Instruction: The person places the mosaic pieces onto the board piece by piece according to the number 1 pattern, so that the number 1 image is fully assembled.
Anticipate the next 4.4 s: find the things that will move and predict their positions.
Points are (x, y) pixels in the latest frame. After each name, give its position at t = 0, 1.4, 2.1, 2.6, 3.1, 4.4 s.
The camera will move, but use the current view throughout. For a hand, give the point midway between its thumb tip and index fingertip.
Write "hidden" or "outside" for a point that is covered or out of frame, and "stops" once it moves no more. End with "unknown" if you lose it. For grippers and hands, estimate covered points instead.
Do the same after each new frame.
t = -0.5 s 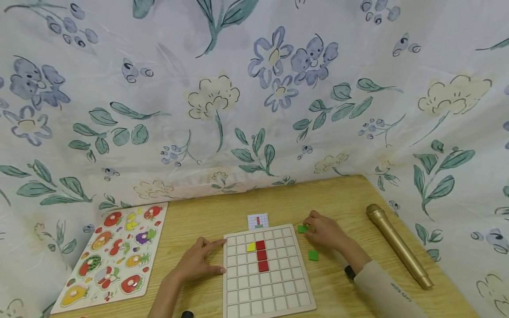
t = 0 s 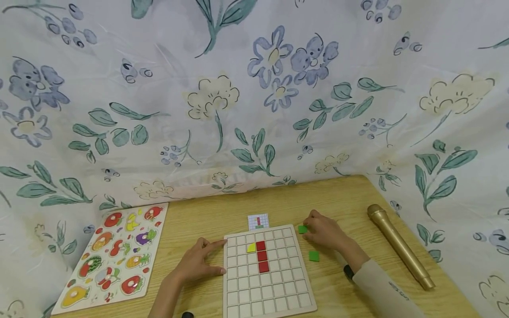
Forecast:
green square mosaic tile: (302, 230) (292, 240) (258, 271) (252, 279) stops
right hand: (298, 231) (288, 243) (257, 274) (251, 281) stops

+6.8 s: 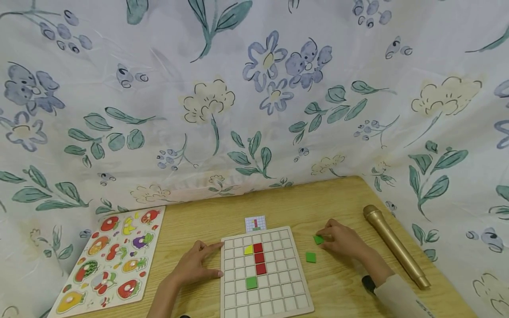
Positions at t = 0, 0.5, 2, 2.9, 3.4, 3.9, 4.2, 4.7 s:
green square mosaic tile: (319, 239) (322, 241) (285, 264) (270, 277) (265, 279) (264, 281) stops
right hand: (314, 240) (316, 244) (279, 266) (265, 280) (261, 282) (259, 282) stops

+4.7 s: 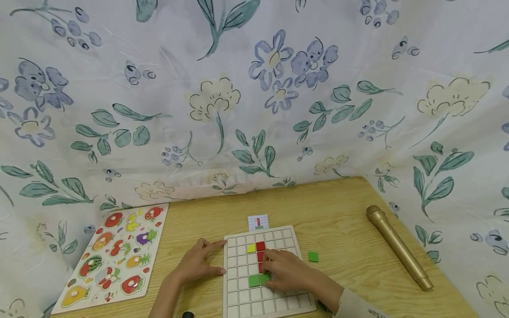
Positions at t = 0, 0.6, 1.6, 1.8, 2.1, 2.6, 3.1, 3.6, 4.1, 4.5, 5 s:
green square mosaic tile: (313, 257) (313, 257) (313, 257) (313, 257) (313, 257) (314, 258) (314, 259) (314, 261) (303, 257) (287, 261) (279, 274)
right hand: (260, 281) (262, 276) (307, 255) (309, 257) (309, 258) (310, 258) (310, 259) (311, 262) (299, 258) (282, 263) (276, 275)

